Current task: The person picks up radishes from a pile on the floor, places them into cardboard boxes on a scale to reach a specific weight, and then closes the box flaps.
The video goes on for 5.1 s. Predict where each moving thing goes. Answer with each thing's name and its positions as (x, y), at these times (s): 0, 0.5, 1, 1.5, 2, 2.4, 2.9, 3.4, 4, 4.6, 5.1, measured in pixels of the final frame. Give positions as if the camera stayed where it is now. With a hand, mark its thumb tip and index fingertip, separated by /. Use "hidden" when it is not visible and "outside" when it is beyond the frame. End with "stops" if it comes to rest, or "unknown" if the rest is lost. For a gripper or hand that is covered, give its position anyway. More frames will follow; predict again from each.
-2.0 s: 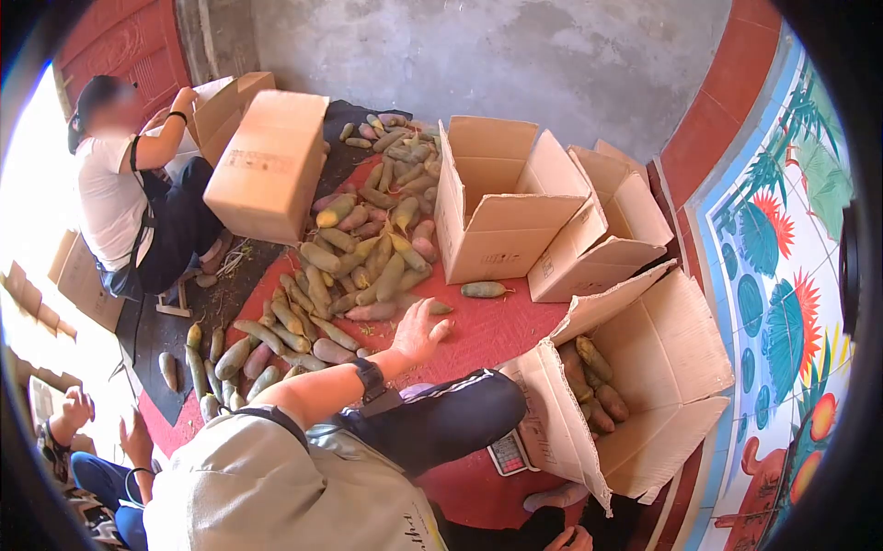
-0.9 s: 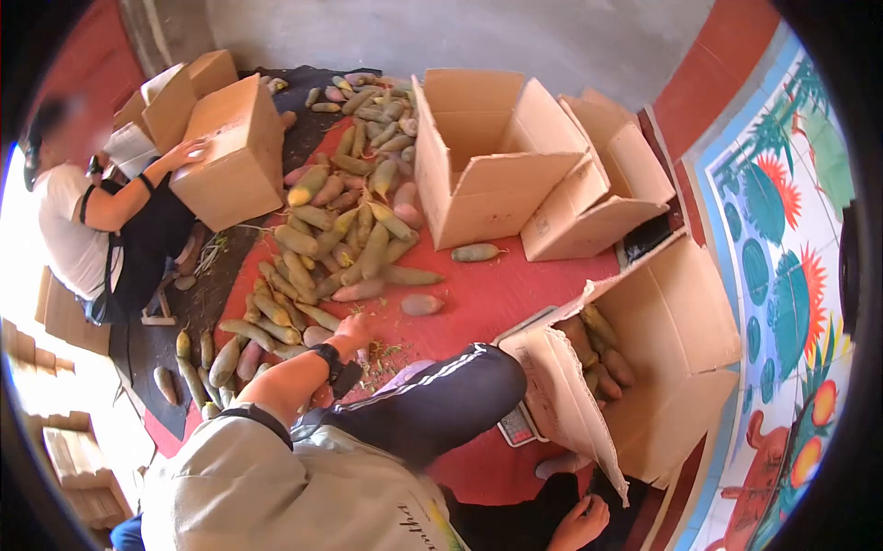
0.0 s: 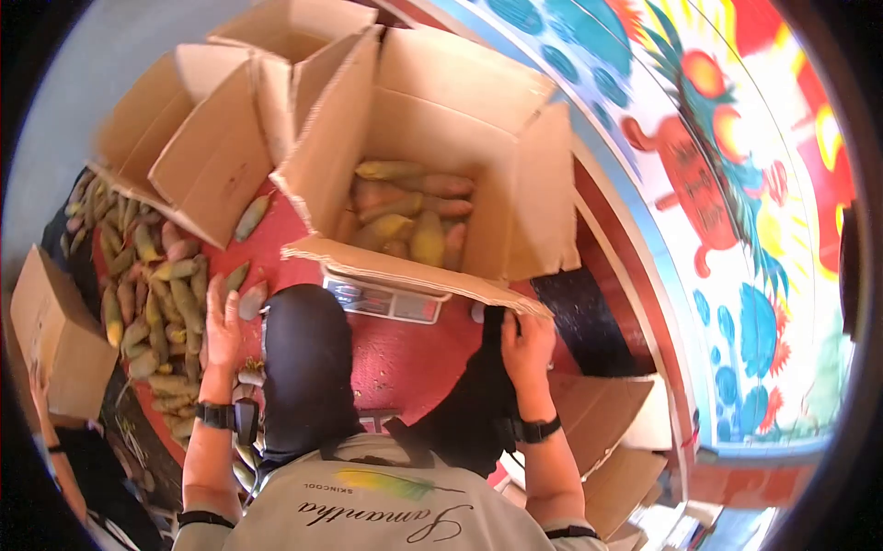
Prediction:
worn cardboard box of radishes: (421, 186) (433, 181) (423, 180) (420, 182) (419, 179) (416, 177) (431, 174) (407, 172) (407, 167) stops
empty cardboard box marked 2: (596, 448) (596, 448) (596, 448) (596, 448) (596, 448) (596, 448) (596, 448) (596, 448) (588, 441) (579, 451) (564, 489)
left hand: (233, 297)/(224, 280) (322, 263)/(294, 216) (330, 263)/(300, 216) (331, 261)/(296, 217) (339, 263)/(294, 217) (344, 266)/(298, 220) (323, 260)/(287, 220) (321, 255)/(283, 219) stops
right hand: (511, 313)/(514, 305) (505, 306)/(514, 296) (510, 297)/(521, 282) (507, 285)/(513, 279) (507, 285)/(513, 278) (515, 285)/(515, 274) (523, 288)/(527, 281) (570, 303)/(568, 300) (530, 403)/(531, 404) (517, 431)/(519, 428) (497, 477)/(496, 478)

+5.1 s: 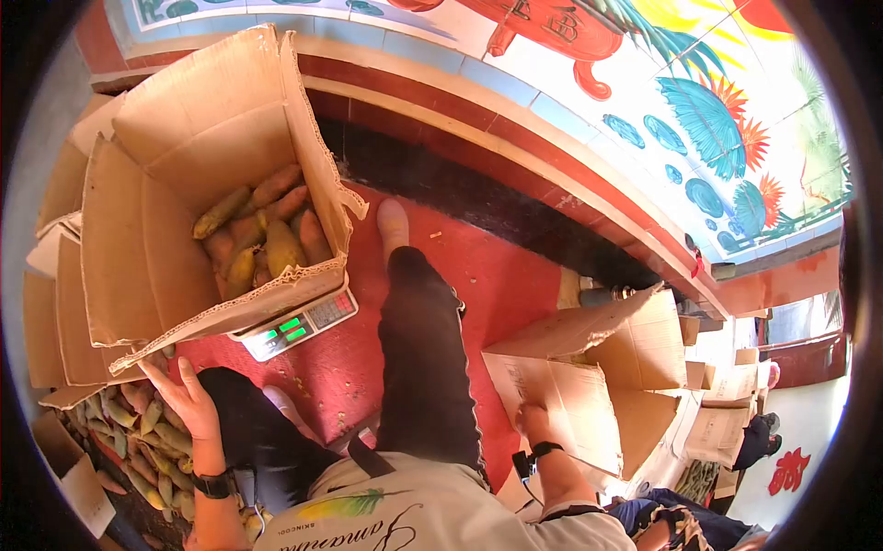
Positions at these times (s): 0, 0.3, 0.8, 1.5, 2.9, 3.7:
empty cardboard box marked 2: (593, 386) (598, 384) (596, 384) (595, 400) outside outside
right hand: (517, 413)/(518, 413) (496, 346)/(497, 346) (505, 337)/(508, 340) (516, 405)/(518, 405) (502, 325)/(508, 319) (496, 329)/(504, 321)

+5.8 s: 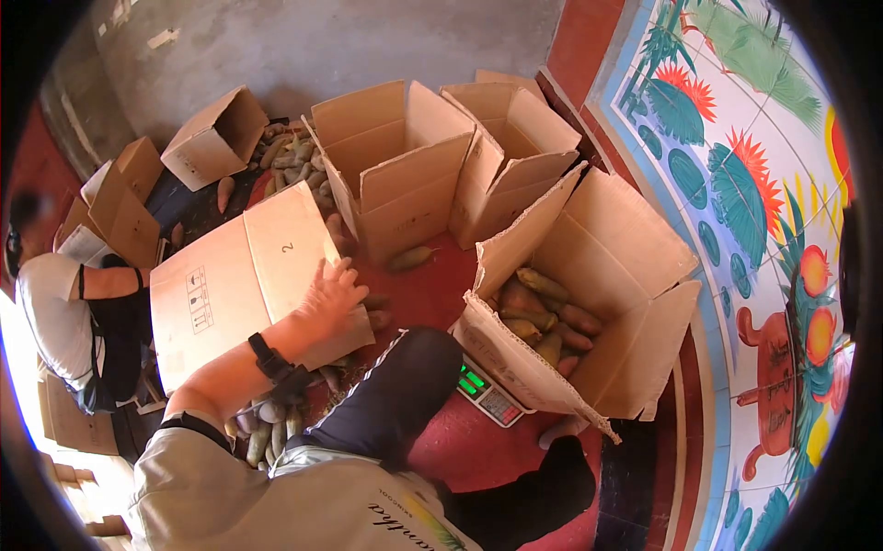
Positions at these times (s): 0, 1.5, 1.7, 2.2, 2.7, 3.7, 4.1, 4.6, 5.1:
empty cardboard box marked 2: hidden hidden hidden (230, 214) (251, 63) (478, 100) stops

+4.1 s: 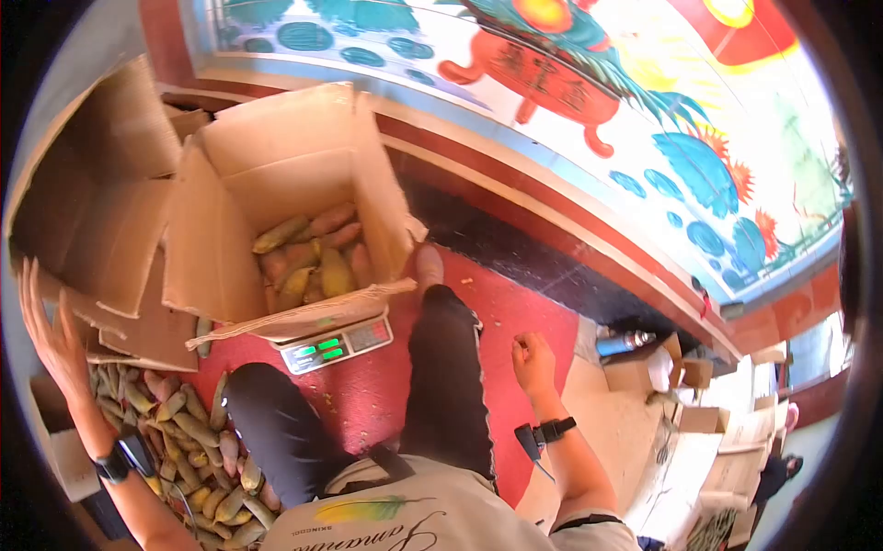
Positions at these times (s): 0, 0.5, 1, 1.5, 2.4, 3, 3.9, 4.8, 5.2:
worn cardboard box of radishes: (292, 227) (292, 227) (292, 227) (292, 227) (295, 218) (290, 219) (364, 246) (593, 418) (584, 420)
left hand: (51, 291)/(31, 260) (194, 367)/(173, 337) (233, 411)/(212, 392) (210, 396)/(199, 380) (169, 248)/(167, 253) (183, 239)/(181, 247) (206, 285)/(206, 290) (457, 362)/(458, 364) (264, 327)/(270, 332)
right hand: (518, 345)/(519, 342) (526, 337)/(527, 334) (421, 250)/(420, 234) (442, 283)/(442, 265) (386, 175)/(397, 181) (360, 181)/(372, 183) (516, 312)/(513, 316) (640, 455)/(642, 463) (693, 436)/(701, 434)

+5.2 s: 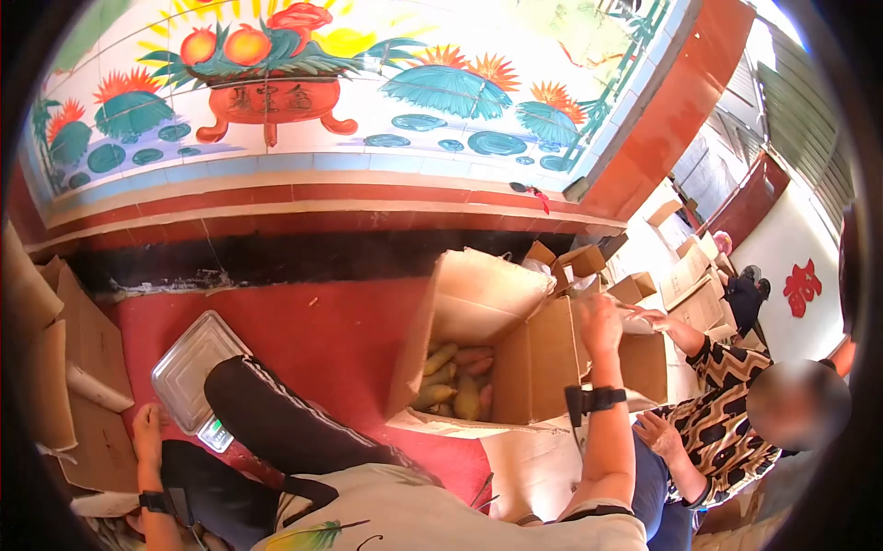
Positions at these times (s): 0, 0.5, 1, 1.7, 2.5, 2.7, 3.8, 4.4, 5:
empty cardboard box with printed symbols: (628, 355) (616, 341) (615, 343) (555, 231) (61, 349) (87, 342) (130, 316) (130, 319) (139, 326)
left hand: (153, 404)/(160, 408) (149, 413)/(157, 418) (153, 412)/(159, 420) (190, 423)/(159, 388) (156, 414)/(103, 407) (165, 399)/(129, 407) (175, 397)/(182, 399) (151, 428)/(143, 429) (146, 419)/(131, 414)
right hand: (582, 308)/(591, 302) (586, 386)/(596, 372) (625, 328)/(634, 329) (738, 23)/(753, 31) unknown

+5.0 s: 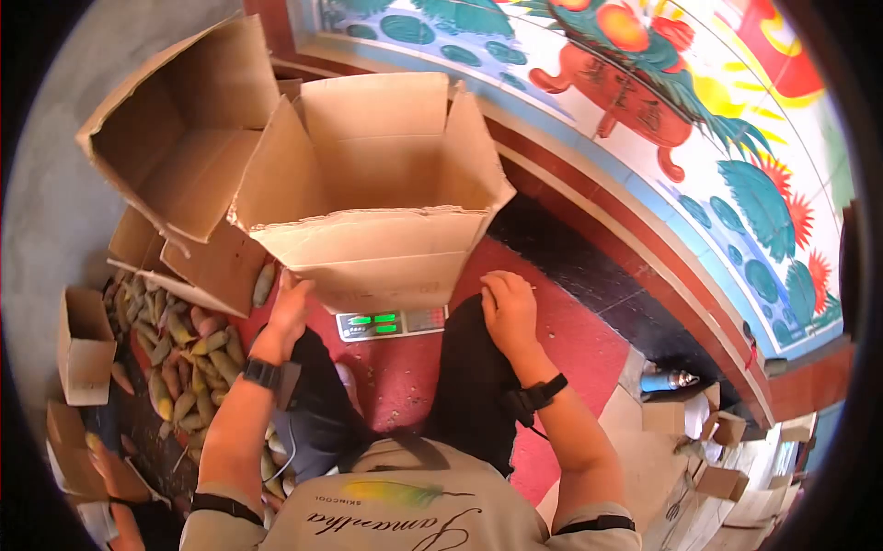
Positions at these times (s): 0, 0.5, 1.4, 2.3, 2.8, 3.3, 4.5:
empty cardboard box with printed symbols: (370, 200) (374, 195) (379, 197) (390, 194) (386, 190) (384, 188) (384, 196)
left hand: (310, 281)/(295, 262) (313, 278)/(304, 261) (319, 276)/(310, 265) (333, 277)/(298, 266) (340, 280)/(302, 268) (343, 279)/(299, 270) (329, 281)/(300, 262)

